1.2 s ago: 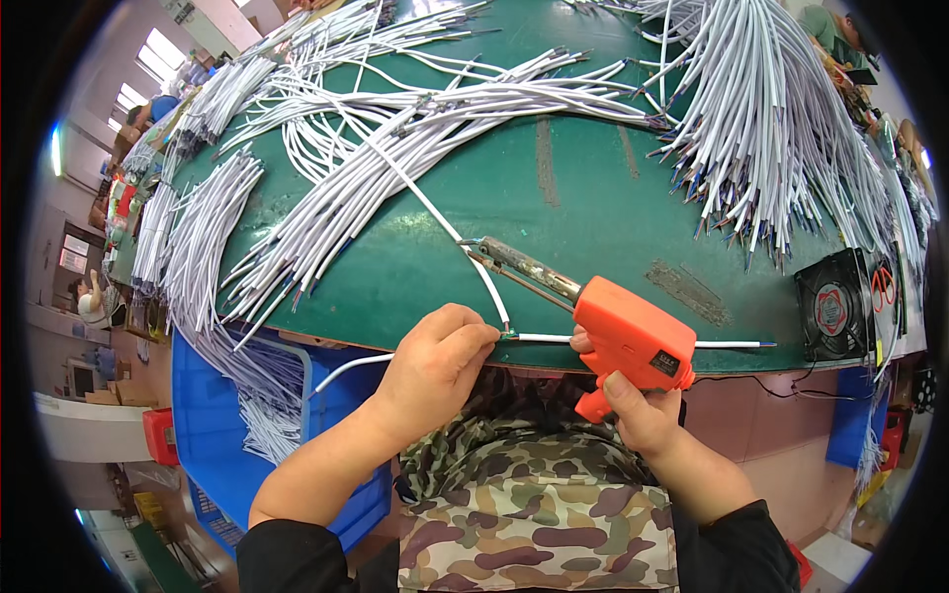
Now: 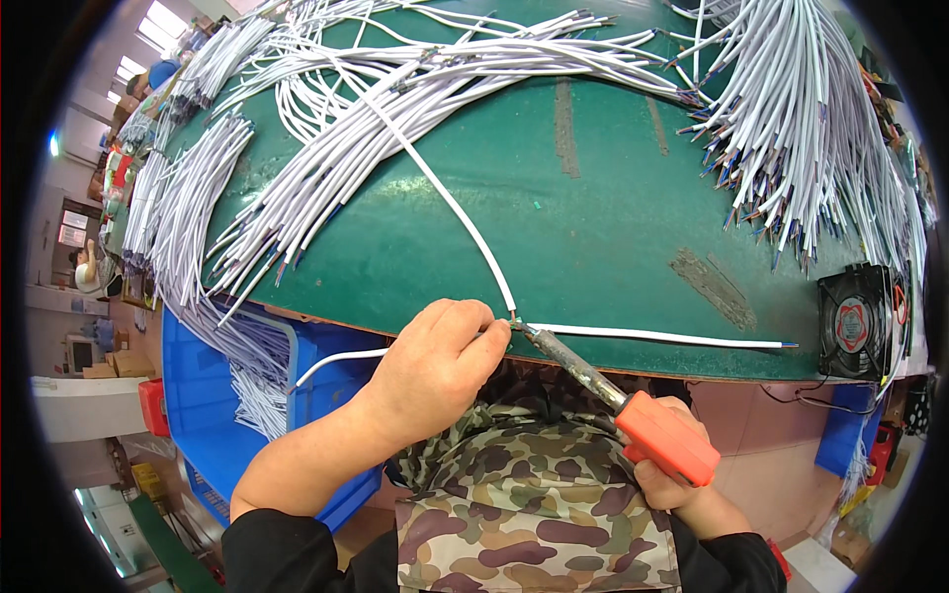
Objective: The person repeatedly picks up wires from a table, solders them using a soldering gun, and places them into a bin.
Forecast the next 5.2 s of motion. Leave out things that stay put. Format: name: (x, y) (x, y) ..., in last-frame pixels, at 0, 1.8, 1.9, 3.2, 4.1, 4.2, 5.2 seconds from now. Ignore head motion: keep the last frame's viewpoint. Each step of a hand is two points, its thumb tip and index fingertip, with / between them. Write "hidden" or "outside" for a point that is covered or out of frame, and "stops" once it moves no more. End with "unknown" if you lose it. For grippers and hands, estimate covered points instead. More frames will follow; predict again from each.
orange soldering gun: (649, 424) (669, 430) (675, 429) (862, 413) (647, 258) (644, 257) (664, 269)
white branched cable: (513, 314) (512, 310) (507, 296) (595, 299) (566, 297) stops
left hand: (485, 345)/(500, 328) (482, 343)/(507, 316) (482, 340)/(508, 309) (535, 245)/(551, 257) (543, 296)/(546, 274) (544, 297)/(550, 277) (524, 318)/(546, 298)
right hand: (630, 464)/(647, 412) (650, 461)/(679, 418) (652, 460)/(682, 418) (822, 490)/(836, 387) (636, 325)/(620, 253) (635, 325)/(619, 253) (665, 348)/(645, 279)

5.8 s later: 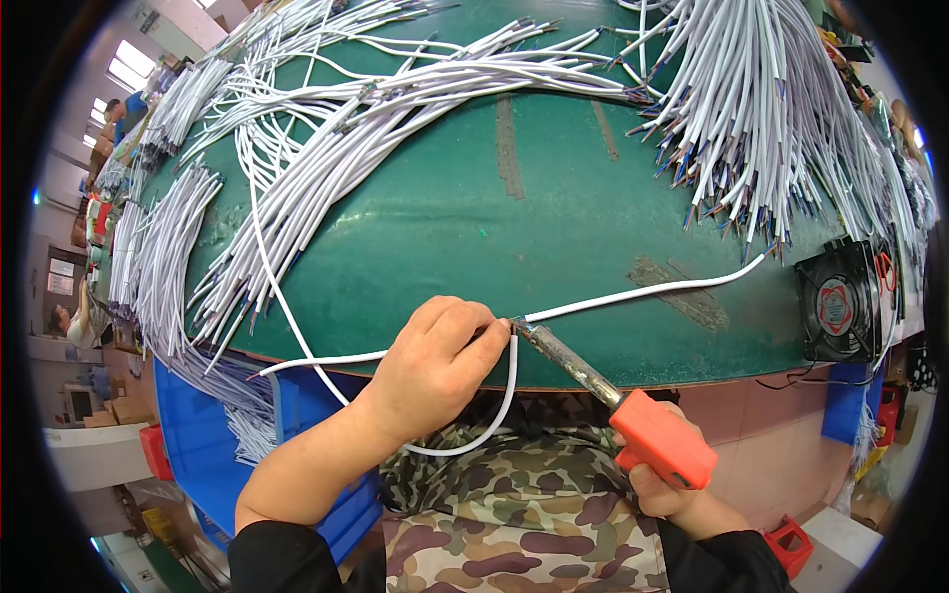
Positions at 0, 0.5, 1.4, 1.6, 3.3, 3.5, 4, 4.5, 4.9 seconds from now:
orange soldering gun: (645, 424) (643, 427) (658, 437) (658, 434) (829, 374) (817, 357) (781, 343) (798, 386) (853, 438)
white branched cable: (515, 328) (514, 328) (515, 325) (515, 324) hidden (47, 290) (209, 211) stops
white branched cable: hidden hidden hidden hidden hidden hidden (293, 95) (302, 33) (477, 273)
right hand: (624, 467)/(624, 436) (623, 468)/(628, 439) (635, 468)/(651, 418) (633, 467)/(656, 415) (807, 422)/(805, 361) (791, 414)/(789, 344) (756, 404)/(754, 331) (774, 437)/(782, 370) (815, 493)/(808, 414)

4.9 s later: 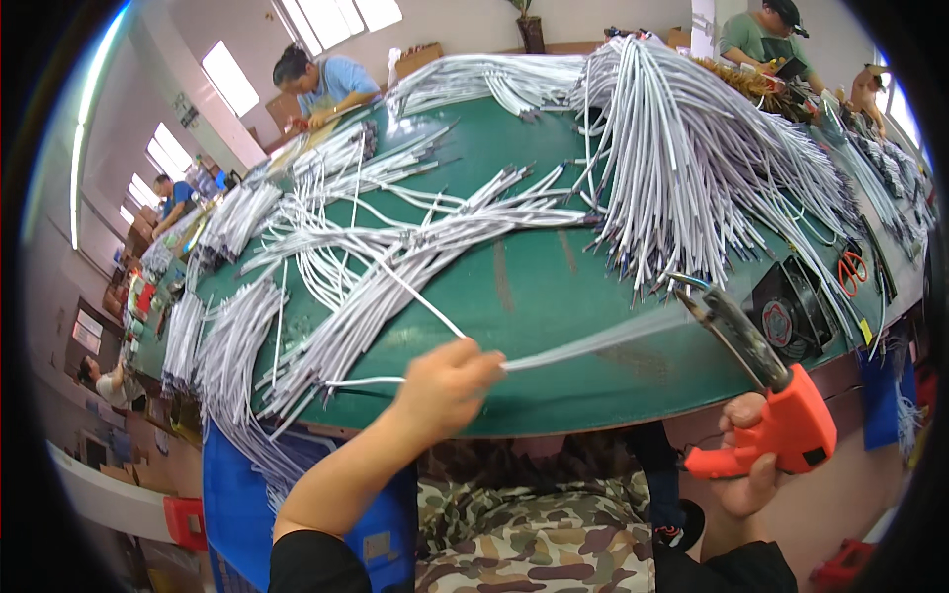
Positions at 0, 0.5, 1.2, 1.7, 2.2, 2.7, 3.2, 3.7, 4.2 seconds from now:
orange soldering gun: (793, 409) (566, 374) (541, 376) (534, 375) (533, 388) (592, 424) (603, 471) (598, 474) (603, 480)
white branched cable: (482, 356) (500, 396) (491, 406) (494, 415) (486, 412) stops
left hand: (485, 369)/(491, 355) (489, 409)/(493, 393) (485, 410)/(489, 406) (487, 412)/(482, 413) (473, 433)/(479, 418) stops
right hand: (765, 462)/(744, 407) (562, 414)/(552, 380) (541, 420)/(531, 383) (534, 421)/(524, 385) (535, 434)/(521, 398) (580, 468)/(566, 447) (592, 508)/(592, 476) (589, 510)/(595, 473) (598, 502)/(598, 486)

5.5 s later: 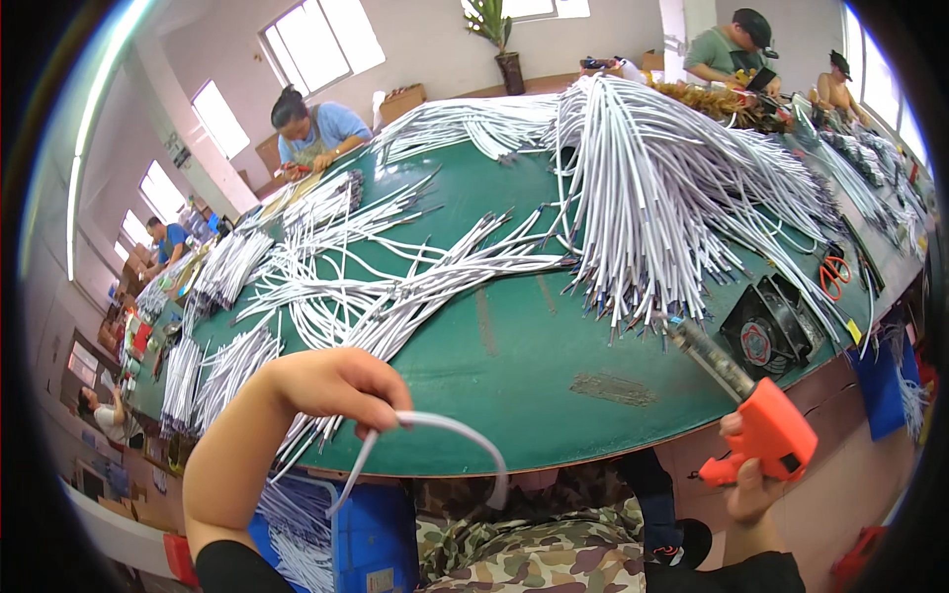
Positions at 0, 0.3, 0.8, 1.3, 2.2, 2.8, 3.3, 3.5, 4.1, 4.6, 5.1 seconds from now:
orange soldering gun: (768, 420) (854, 391) (561, 406) (590, 374) (513, 395) (517, 403) (605, 422) (621, 432) (611, 472) stops
white branched cable: (397, 418) (400, 392) (456, 410) (492, 416) (491, 433) (495, 436) (501, 438) stops
left hand: (391, 427)/(404, 428) (375, 373)/(394, 368) (437, 414)/(448, 407) (478, 421)/(484, 412) (479, 445)/(475, 439) (488, 448)/(482, 442) (491, 447)/(485, 442) stops
right hand: (748, 468)/(751, 419) (835, 450)/(805, 391) (572, 447)/(554, 403) (588, 420)/(581, 365) (519, 435)/(506, 400) (527, 447)/(511, 413) (611, 463)/(591, 425) (628, 473)/(607, 435) (603, 506)/(604, 496) (605, 510)/(603, 492) (605, 522)/(607, 465)

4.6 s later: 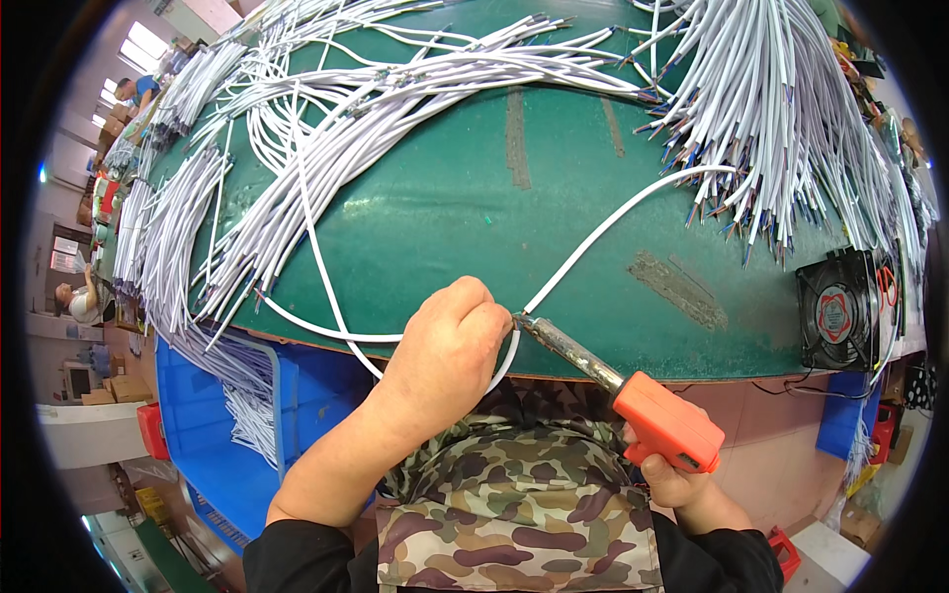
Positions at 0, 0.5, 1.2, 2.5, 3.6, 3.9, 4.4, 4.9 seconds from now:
orange soldering gun: (652, 411) (650, 414) (687, 416) (838, 357) (803, 339) (800, 362) (811, 375) (856, 394)
white branched cable: (517, 322) (518, 321) (518, 317) hidden (172, 204) hidden hidden hidden
white branched cable: hidden hidden hidden hidden hidden (313, 59) (336, 28) (479, 241)
right hand: (637, 466)/(632, 431) (627, 475)/(651, 399) (670, 465)/(663, 458) (825, 413)/(807, 350) (786, 393)/(779, 329) (781, 417)/(781, 347) (793, 425)/(792, 367) (843, 455)/(877, 359)

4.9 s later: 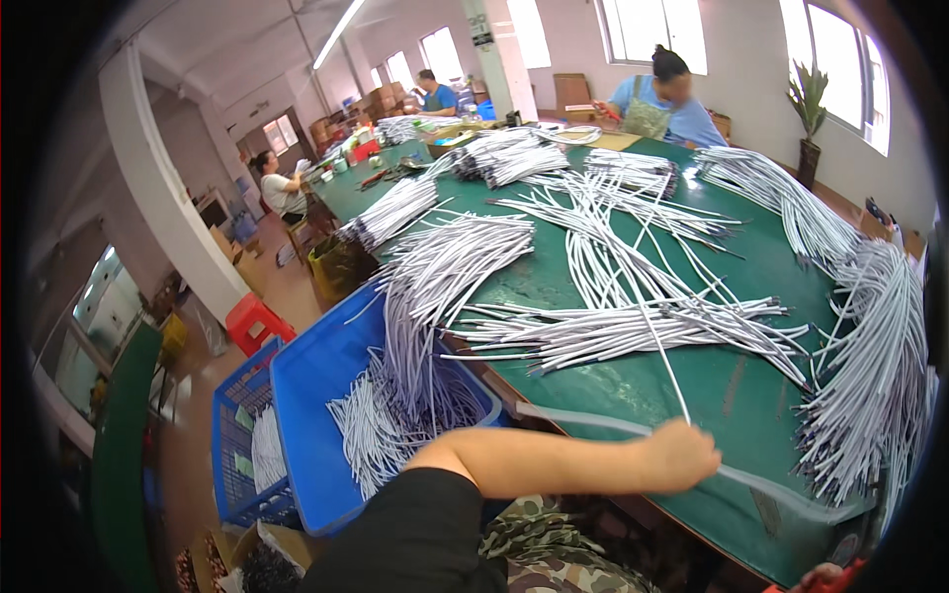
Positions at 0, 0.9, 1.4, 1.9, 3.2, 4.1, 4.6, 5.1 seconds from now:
orange soldering gun: hidden (745, 471) (735, 476) (743, 478) (731, 481) (723, 481) (718, 543) (698, 568)
white branched cable: (691, 430) (700, 473) (697, 470) (694, 472) (681, 470) (680, 469) stops
left hand: (700, 471)/(693, 462) (677, 482)/(682, 471) (682, 477)/(680, 476) (674, 480)/(672, 482) (661, 479)/(659, 473) (638, 480)/(659, 472) stops

